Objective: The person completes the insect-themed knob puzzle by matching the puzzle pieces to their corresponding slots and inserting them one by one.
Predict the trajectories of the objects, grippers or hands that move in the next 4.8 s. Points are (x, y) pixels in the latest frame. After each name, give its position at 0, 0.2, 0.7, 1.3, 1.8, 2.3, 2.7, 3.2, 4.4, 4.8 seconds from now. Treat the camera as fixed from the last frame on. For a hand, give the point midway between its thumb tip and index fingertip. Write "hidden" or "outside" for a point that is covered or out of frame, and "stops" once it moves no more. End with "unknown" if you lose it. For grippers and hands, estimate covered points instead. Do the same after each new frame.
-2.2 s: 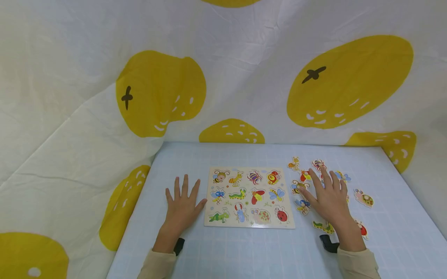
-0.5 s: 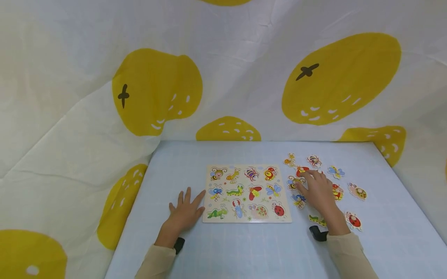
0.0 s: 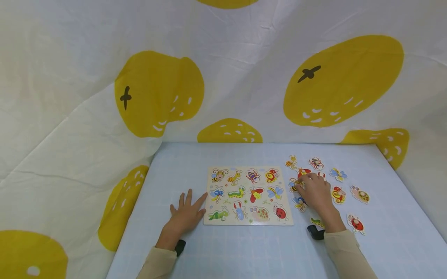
bee puzzle piece: (296, 185) (296, 185) (296, 185) (295, 185) (290, 184) (283, 181) (273, 177) (257, 175) (220, 172) (216, 175)
right hand: (299, 185) (298, 186) (298, 186) (298, 187) (293, 185) (285, 182) (277, 179) (260, 176) (222, 172) (218, 173)

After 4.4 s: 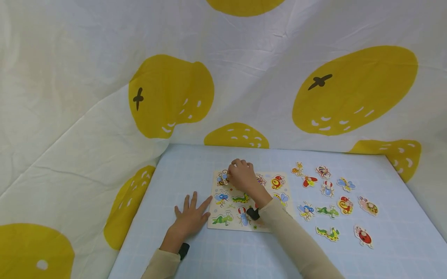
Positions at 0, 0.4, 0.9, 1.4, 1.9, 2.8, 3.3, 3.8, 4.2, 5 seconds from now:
right hand: (228, 176) (223, 176) (223, 177) (222, 176) (223, 176) (230, 176) (237, 177) (248, 176) (257, 175) (280, 168)

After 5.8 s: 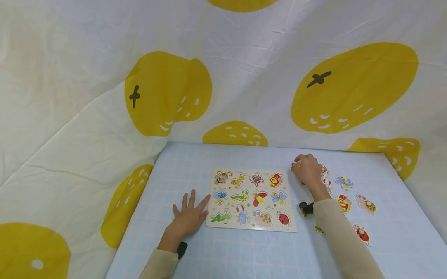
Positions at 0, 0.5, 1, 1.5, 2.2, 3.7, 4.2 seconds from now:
orange ant puzzle piece: (298, 165) (296, 167) (296, 166) (296, 166) (294, 166) (271, 170) (261, 170)
right hand: (296, 163) (300, 167) (298, 168) (298, 169) (297, 168) (272, 172) (262, 172)

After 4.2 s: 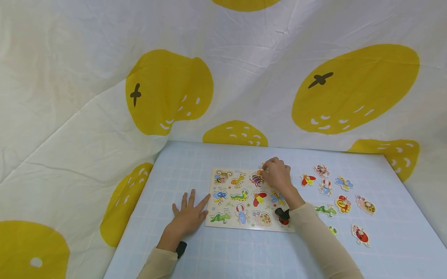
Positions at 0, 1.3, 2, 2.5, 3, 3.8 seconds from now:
orange ant puzzle piece: (262, 170) (240, 178) (237, 181) stops
right hand: (262, 172) (240, 177) (237, 182) (237, 182) (237, 183) (240, 179)

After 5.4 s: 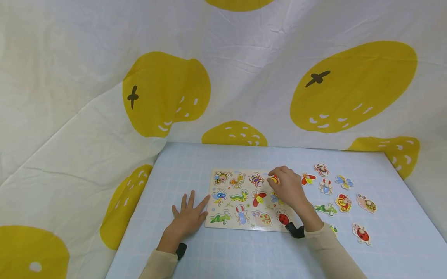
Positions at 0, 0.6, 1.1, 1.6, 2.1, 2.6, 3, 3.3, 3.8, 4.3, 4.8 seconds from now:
right hand: (269, 180) (287, 174) (305, 170) (317, 166) (323, 163) (326, 168) (326, 170) stops

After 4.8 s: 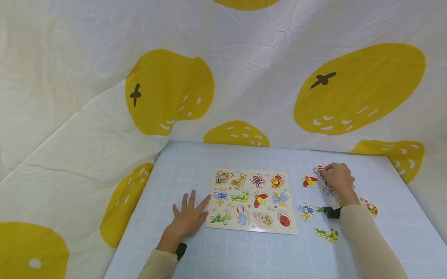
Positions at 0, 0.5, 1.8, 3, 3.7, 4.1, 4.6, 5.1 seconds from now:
striped spider puzzle piece: (321, 170) (315, 169) (282, 171) (259, 177) stops
right hand: (325, 172) (318, 171) (285, 173) (262, 179) (258, 181) stops

